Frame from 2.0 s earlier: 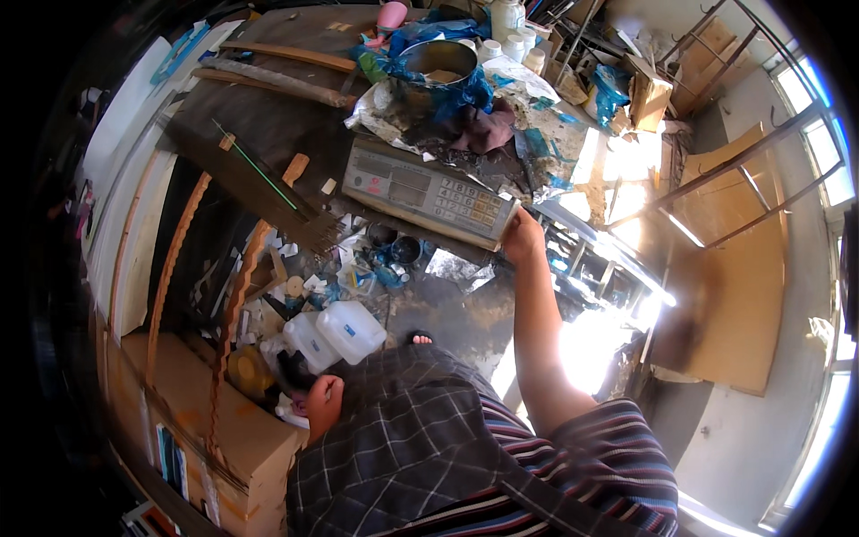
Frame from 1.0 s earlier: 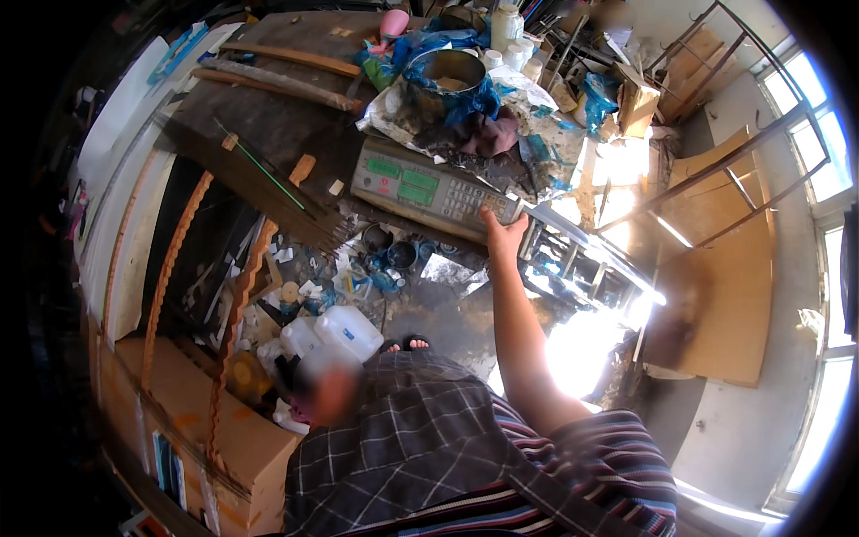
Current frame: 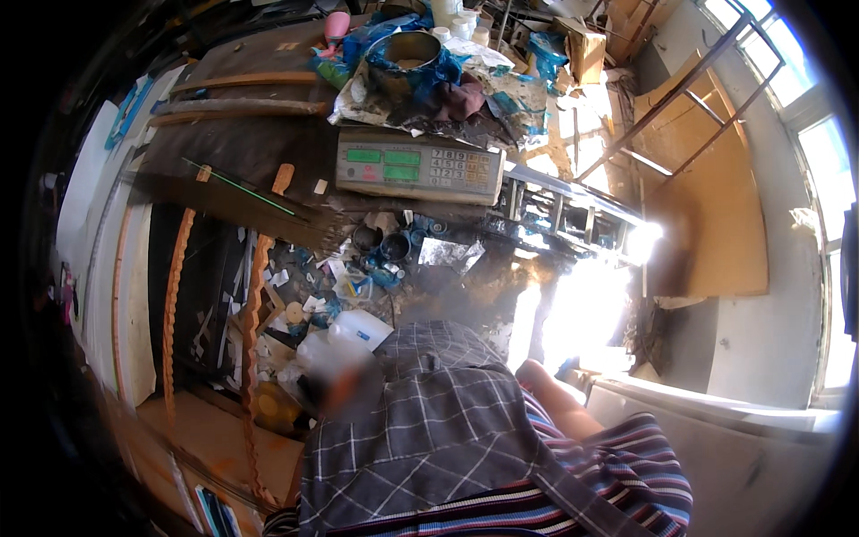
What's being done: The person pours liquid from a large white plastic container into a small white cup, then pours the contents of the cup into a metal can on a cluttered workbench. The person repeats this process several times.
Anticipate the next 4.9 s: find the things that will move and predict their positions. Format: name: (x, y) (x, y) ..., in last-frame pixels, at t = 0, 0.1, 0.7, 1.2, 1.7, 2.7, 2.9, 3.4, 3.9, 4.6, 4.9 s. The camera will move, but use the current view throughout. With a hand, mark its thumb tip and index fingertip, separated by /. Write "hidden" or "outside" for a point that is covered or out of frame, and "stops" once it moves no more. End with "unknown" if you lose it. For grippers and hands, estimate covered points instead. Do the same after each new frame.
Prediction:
large white plastic jug with blue label: hidden (566, 404) (566, 404) (575, 396) (563, 394) (542, 326) (510, 314) (459, 289) (470, 282) (489, 289) (490, 292)
small white screw cap: hidden hidden hidden hidden hidden (486, 315) (465, 297) (410, 284) (413, 284) (440, 298) (433, 295)
left hand: (360, 377)/(356, 377) (361, 382)/(357, 381) (366, 398)/(357, 399) (394, 402)/(381, 401) (402, 404)/(391, 409) (482, 319)/(481, 296) (471, 306)/(460, 286) (411, 298)/(402, 273) (416, 279)/(399, 279) (450, 300)/(436, 286) (436, 290)/(423, 294)
right hand: (510, 383)/(515, 385) (517, 385)/(516, 383) (516, 427)/(516, 430) (544, 429)/(551, 432) (535, 416)/(535, 419) (527, 339)/(535, 340) (509, 328)/(524, 328) (456, 302)/(471, 299) (458, 293)/(473, 287) (486, 304)/(496, 297) (481, 306)/(492, 298)

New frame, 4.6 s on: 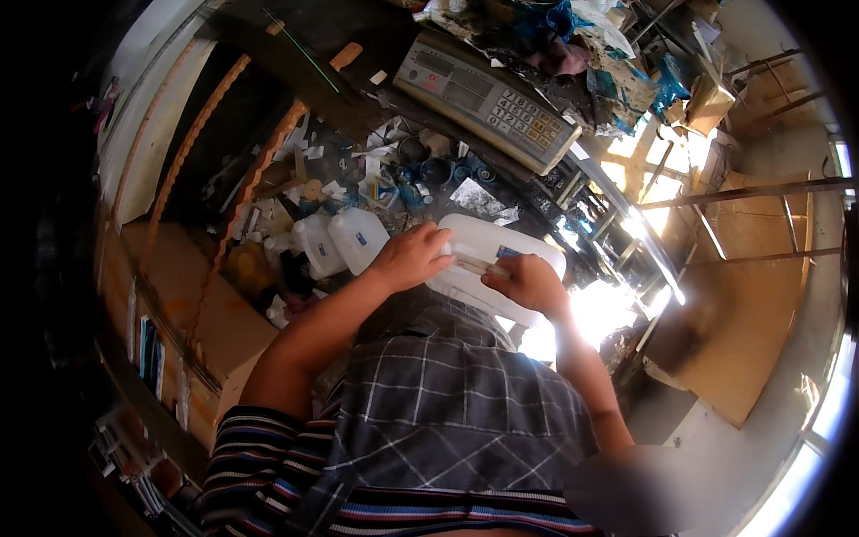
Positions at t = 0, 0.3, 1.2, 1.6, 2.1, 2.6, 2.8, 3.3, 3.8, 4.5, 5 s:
large white plastic jug with blue label: (497, 268) (496, 271) (498, 272) (499, 273) (502, 276) (501, 277) (509, 276) (517, 272) (530, 278) (630, 302) (740, 193)
small white screw cap: (444, 248) (440, 241) (444, 243) (442, 245) (443, 238) (447, 233) (454, 236) (456, 232) (427, 205) (380, 177) (378, 175)
left hand: (453, 256)/(447, 234) (445, 238)/(431, 234) (455, 252)/(441, 232) (454, 243)/(436, 229) (451, 231)/(431, 231) (455, 229)/(434, 231) (452, 248)/(452, 218) (469, 229)/(450, 228) (412, 189)/(437, 202) (358, 164)/(387, 177) (356, 164)/(384, 175)
right hand: (485, 281)/(499, 279) (480, 280)/(495, 278) (484, 281)/(500, 284) (484, 277)/(502, 279) (484, 276)/(501, 278) (485, 275)/(502, 281) (491, 274)/(509, 279) (501, 273)/(517, 275) (538, 284)/(544, 292) (671, 293)/(665, 268) (781, 148)/(754, 118)

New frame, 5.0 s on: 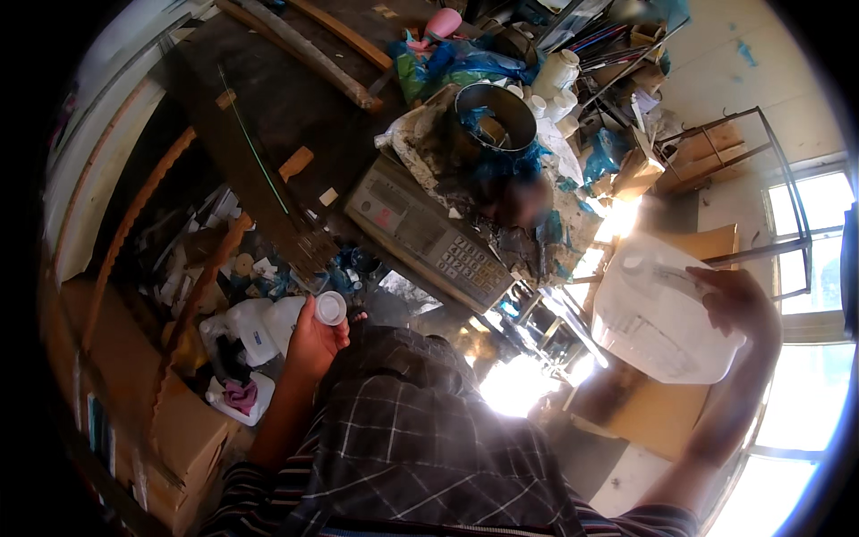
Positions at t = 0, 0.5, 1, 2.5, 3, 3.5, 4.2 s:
large white plastic jug with blue label: (663, 310) (656, 179) (630, 144) (627, 148) (623, 143) stops
left hand: (308, 296)/(336, 310) (290, 300)/(323, 304) (291, 314)/(323, 310) (289, 318)/(318, 313) (289, 315)/(319, 309) (288, 317)/(318, 310) (292, 310)/(324, 306)
right hand: (708, 302)/(689, 272) (660, 122)/(634, 109) (609, 97)/(591, 96) (596, 102)/(582, 101) stops

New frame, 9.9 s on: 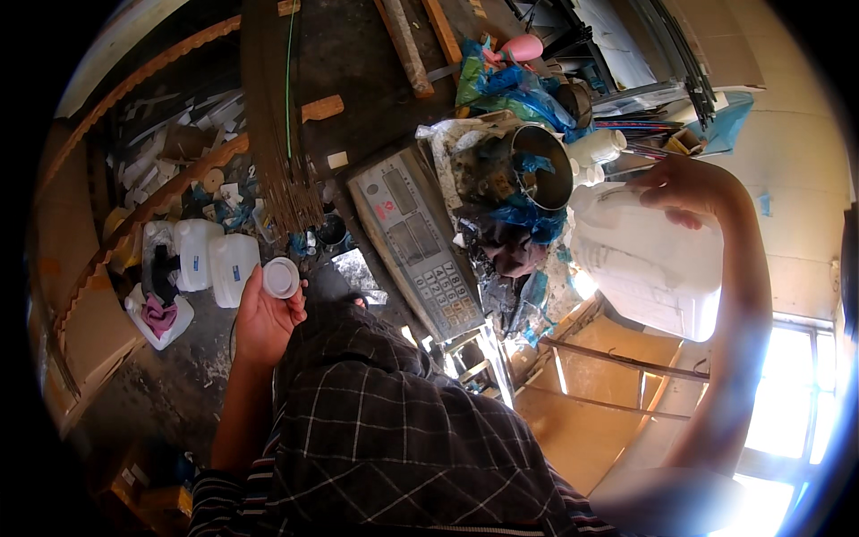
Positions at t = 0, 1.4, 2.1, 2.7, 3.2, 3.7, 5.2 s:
large white plastic jug with blue label: (648, 256) (647, 256) (656, 265) (651, 358) (509, 450) (421, 452) (369, 501)
small white screw cap: (281, 278) (281, 277) (279, 277) (296, 271) (384, 314) (410, 390) (387, 466)
left hand: (257, 265)/(294, 274) (255, 264)/(295, 275) (255, 265)/(292, 275) (272, 255)/(305, 273) (379, 292)/(390, 313) (416, 392)/(411, 386) (381, 472)/(394, 463)
right hand: (649, 204)/(632, 201) (648, 203)/(634, 204) (669, 208)/(651, 199) (717, 331)/(704, 308) (549, 450)/(547, 430) (421, 462)/(429, 442) (369, 507)/(377, 496)

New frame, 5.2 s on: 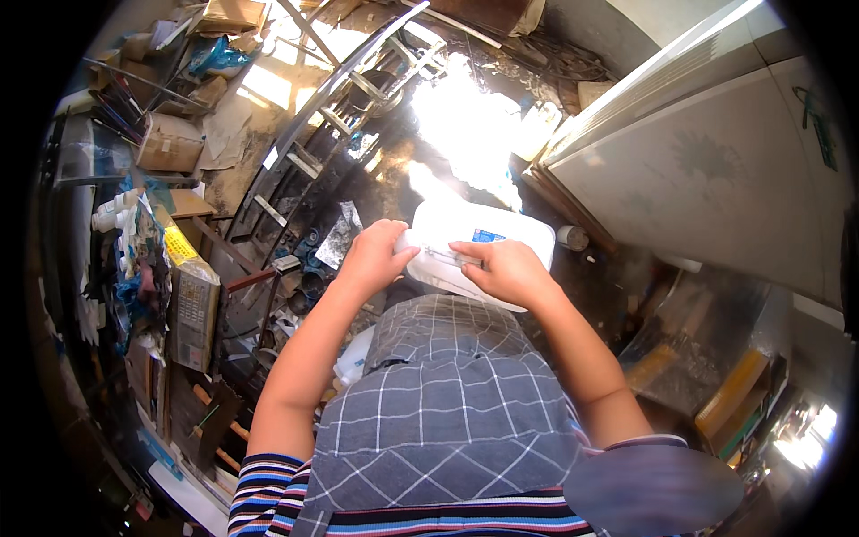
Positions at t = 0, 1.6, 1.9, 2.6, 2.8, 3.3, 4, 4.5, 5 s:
large white plastic jug with blue label: (481, 254) (484, 266) (485, 263) (500, 260) (513, 248) (540, 239) (537, 221) stops
small white screw cap: (405, 243) (412, 255) (415, 255) (445, 235) (472, 231) hidden hidden hidden hidden
dirty stained plastic jug: (537, 130) (537, 130) (537, 130) (537, 130) (537, 130) (537, 130) (538, 134) (511, 144) (401, 231)
left hand: (414, 251)/(403, 229) (421, 267)/(405, 250) (422, 267)/(406, 249) (431, 261)/(418, 221) (399, 262)/(386, 249) (365, 322)/(362, 321) (363, 303)/(364, 301) (378, 324)/(379, 320) (376, 255)/(363, 230)

